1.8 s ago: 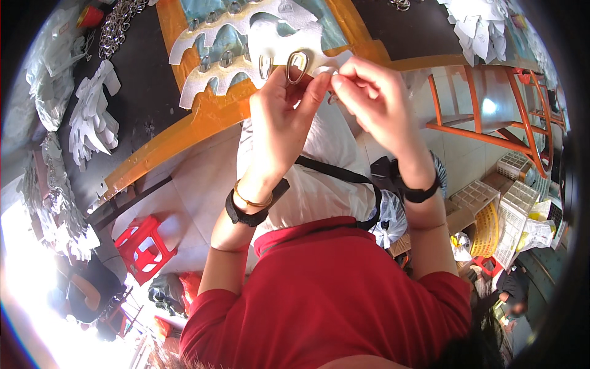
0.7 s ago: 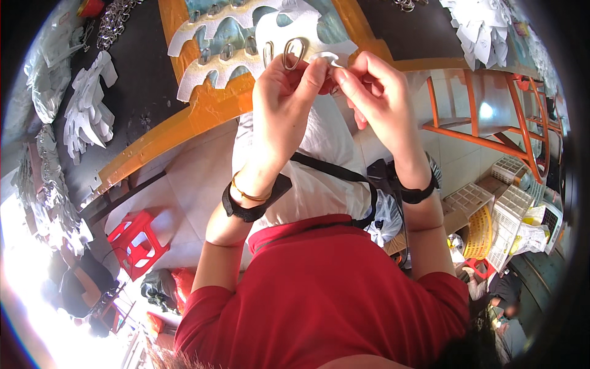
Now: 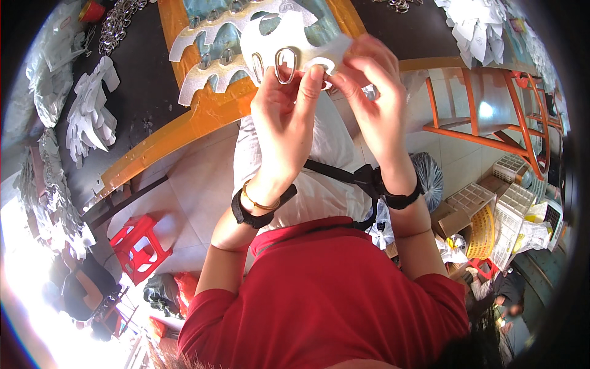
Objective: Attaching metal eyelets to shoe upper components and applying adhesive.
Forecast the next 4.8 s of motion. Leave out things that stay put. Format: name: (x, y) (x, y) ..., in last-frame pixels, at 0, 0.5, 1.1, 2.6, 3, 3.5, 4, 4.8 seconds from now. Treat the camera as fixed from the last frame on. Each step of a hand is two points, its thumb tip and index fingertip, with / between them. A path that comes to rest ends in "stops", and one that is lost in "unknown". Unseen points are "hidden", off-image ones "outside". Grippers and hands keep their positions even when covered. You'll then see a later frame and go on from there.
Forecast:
white shoe upper piece with metal rings: (308, 48) (338, 62) (305, 50) (304, 49) (311, 53) (310, 55) (308, 55) (340, 78)
left hand: (317, 71)/(310, 72) (312, 73)/(333, 77) (302, 67)/(294, 67) (316, 76)/(310, 68) (318, 78)/(313, 75) (318, 76)/(313, 75) (324, 83)/(307, 76) (304, 76)/(320, 86)
right hand: (334, 76)/(348, 64) (334, 92)/(343, 100) (326, 91)/(331, 79) (327, 82)/(342, 70) (340, 86)/(352, 81) (337, 86)/(351, 84) (342, 66)/(359, 50) (327, 104)/(331, 98)

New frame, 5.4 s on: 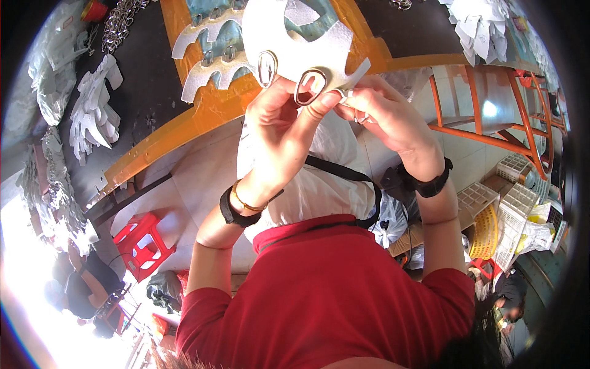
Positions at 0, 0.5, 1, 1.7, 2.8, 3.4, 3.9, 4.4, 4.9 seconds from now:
white shoe upper piece with metal rings: (318, 57) (337, 95) (320, 55) (330, 64) (326, 60) (338, 62) (341, 63) (337, 68) (346, 65)
left hand: (332, 95)/(325, 90) (321, 104)/(336, 114) (318, 83)/(330, 78) (338, 100)/(334, 94) (330, 92)/(326, 82) (333, 95)/(333, 87) (335, 93)/(327, 78) (340, 103)/(333, 88) (335, 91)/(325, 77)
right hand: (346, 93)/(339, 109) (356, 124)/(343, 111) (355, 103)/(347, 108) (341, 94)/(364, 87) (345, 69)/(349, 60) (349, 96)/(355, 100) (346, 97)/(343, 94) (347, 80)/(356, 75) (350, 77)/(354, 76)

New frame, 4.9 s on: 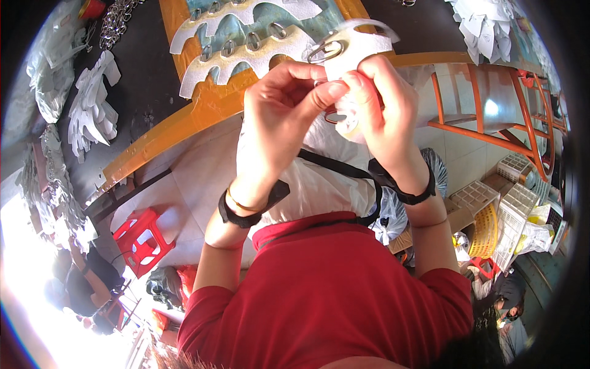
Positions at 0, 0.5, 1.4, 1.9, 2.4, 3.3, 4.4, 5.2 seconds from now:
white shoe upper piece with metal rings: (347, 61) (349, 60) (352, 61) (351, 81) (341, 75) (338, 69) (341, 74) (335, 64)
right hand: (351, 74)/(355, 73) (350, 71)/(356, 76) (350, 69)/(339, 77) (373, 52)/(346, 67) (352, 93)/(358, 84) (348, 91)/(356, 84) (431, 38)/(433, 27) unknown

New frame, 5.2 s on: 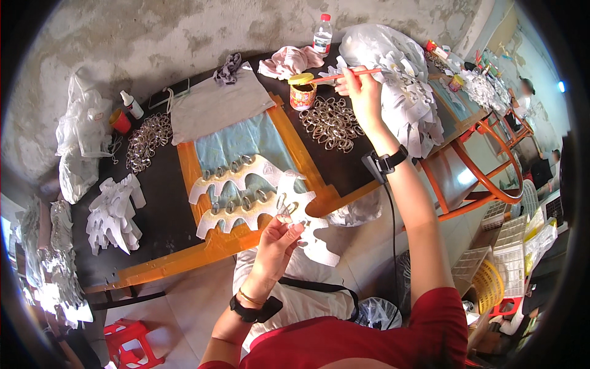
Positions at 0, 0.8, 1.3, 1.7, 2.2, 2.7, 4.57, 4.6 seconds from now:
white shoe upper piece with metal rings: (301, 214) (303, 216) (307, 212) (309, 216) (311, 214) (312, 214) (313, 222) (312, 223)
red-handled glue brush: (339, 76) (385, 93) (384, 218) (380, 231) (379, 233) (385, 234) (363, 92) (359, 90)
left hand: (297, 226)/(296, 218) (297, 226)/(294, 219) (295, 216)/(294, 214) (300, 220)/(300, 215) (304, 220)/(299, 214) (310, 220)/(301, 214) (312, 236)/(308, 222) (311, 237)/(308, 223)
right hand: (346, 71)/(346, 76) (417, 95)/(408, 98) (469, 240)/(451, 233) (454, 256)/(441, 243) (448, 257)/(435, 244) (452, 248)/(439, 240) (385, 88)/(375, 92) (379, 85)/(370, 90)

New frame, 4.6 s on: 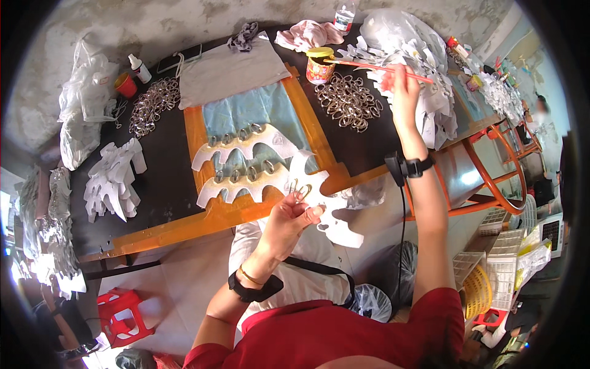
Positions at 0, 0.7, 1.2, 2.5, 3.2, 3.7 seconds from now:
white shoe upper piece with metal rings: (318, 197) (314, 185) (324, 189) (326, 198) (319, 213) (316, 207)
left hand: (316, 212)/(314, 197) (311, 194)/(306, 187) (315, 197)/(321, 195) (324, 211)/(312, 186) (307, 214)/(316, 201) (293, 207)/(302, 197)
right hand: (400, 67)/(390, 70) (334, 171)/(328, 161) (328, 200)/(328, 197) (337, 213)/(331, 201) (330, 202)/(330, 208) (322, 196)/(331, 201)

